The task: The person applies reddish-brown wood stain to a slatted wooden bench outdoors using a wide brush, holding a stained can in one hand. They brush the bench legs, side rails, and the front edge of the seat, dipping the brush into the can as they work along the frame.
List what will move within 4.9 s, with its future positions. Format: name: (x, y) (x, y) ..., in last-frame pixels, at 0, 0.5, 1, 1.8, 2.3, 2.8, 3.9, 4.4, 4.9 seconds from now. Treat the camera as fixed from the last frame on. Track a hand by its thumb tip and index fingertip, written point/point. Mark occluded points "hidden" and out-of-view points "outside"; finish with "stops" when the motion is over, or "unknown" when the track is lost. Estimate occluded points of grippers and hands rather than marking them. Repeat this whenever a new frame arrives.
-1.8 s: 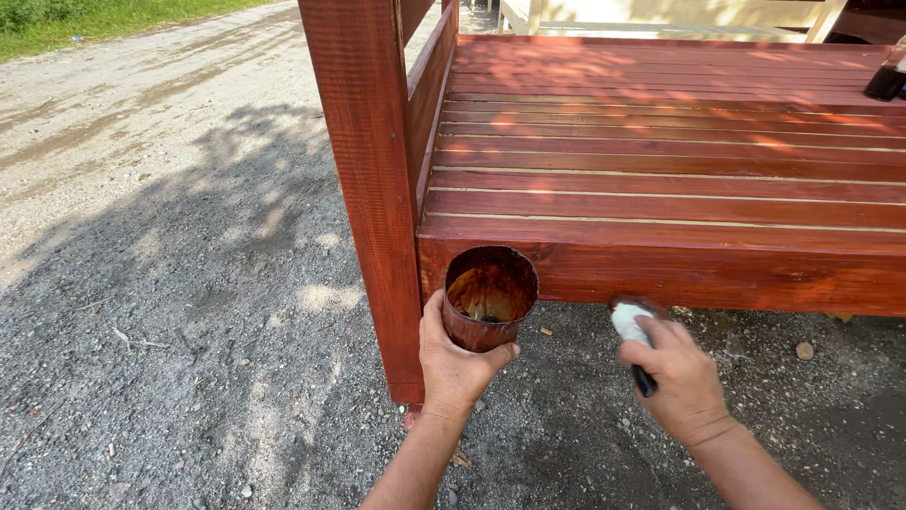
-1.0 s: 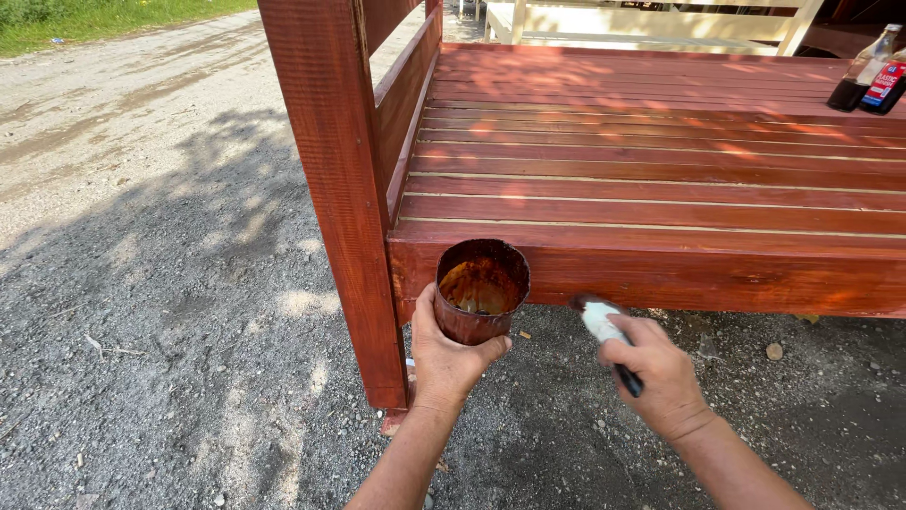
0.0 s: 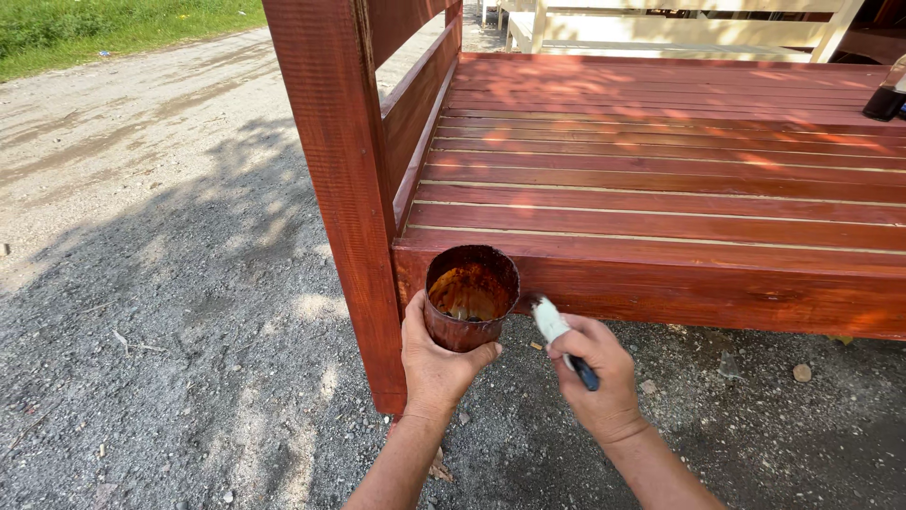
stained can of wood stain: (470, 296) (462, 293) (463, 291) (470, 289) (462, 289) (435, 282) (440, 285) (413, 285) (404, 280)
wide paintbrush with white and black handle: (556, 333) (606, 334) (578, 356) (592, 363) (614, 356) (520, 335) (700, 348) (582, 318) (568, 300)
left hand: (499, 347)/(428, 288) (490, 346)/(420, 286) (492, 338)/(419, 285) (498, 341)/(425, 283) (493, 340)/(417, 284) (464, 334)/(388, 281) (480, 330)/(413, 283) (459, 326)/(383, 284) (447, 323)/(371, 281)
right hand: (552, 360)/(555, 349) (591, 369)/(583, 357) (589, 398)/(586, 398) (604, 401)/(597, 401) (627, 399)/(619, 393) (508, 353)/(514, 355) (695, 358)/(703, 365) (560, 336)/(571, 335) (561, 321)/(573, 319)

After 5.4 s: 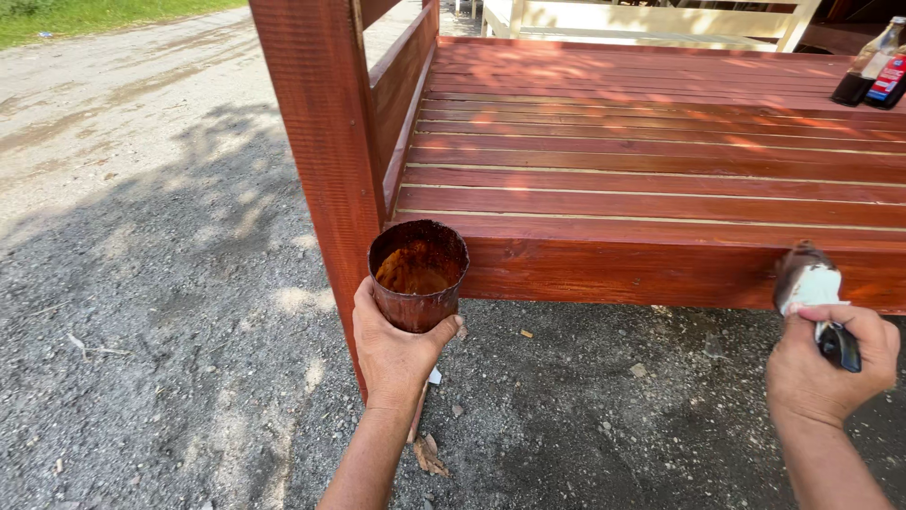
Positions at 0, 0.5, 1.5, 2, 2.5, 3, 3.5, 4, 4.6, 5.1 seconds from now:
stained can of wood stain: (418, 275) (339, 277) (365, 266) (380, 272) (349, 271) (357, 266) (368, 263) (380, 262) (399, 257) (379, 254)
wide paintbrush with white and black handle: (815, 297) (457, 296) (520, 303) (648, 310) (417, 322) (445, 339) (491, 330) (467, 345) (527, 329) (438, 320)
left hand: (461, 321)/(377, 275) (386, 319)/(296, 280) (407, 308)/(320, 270) (421, 317)/(333, 273) (392, 313)/(302, 276) (399, 308)/(311, 269) (409, 307)/(321, 267) (418, 310)/(332, 263) (439, 305)/(351, 258) (417, 301)/(330, 256)
right hand: (789, 316)/(796, 324) (439, 317)/(451, 320) (514, 325)/(523, 324) (633, 326)/(641, 333) (414, 344)/(420, 342) (461, 368)/(451, 369) (500, 366)/(492, 365) (471, 390)/(464, 386) (540, 367)/(532, 364) (445, 354)/(432, 350)

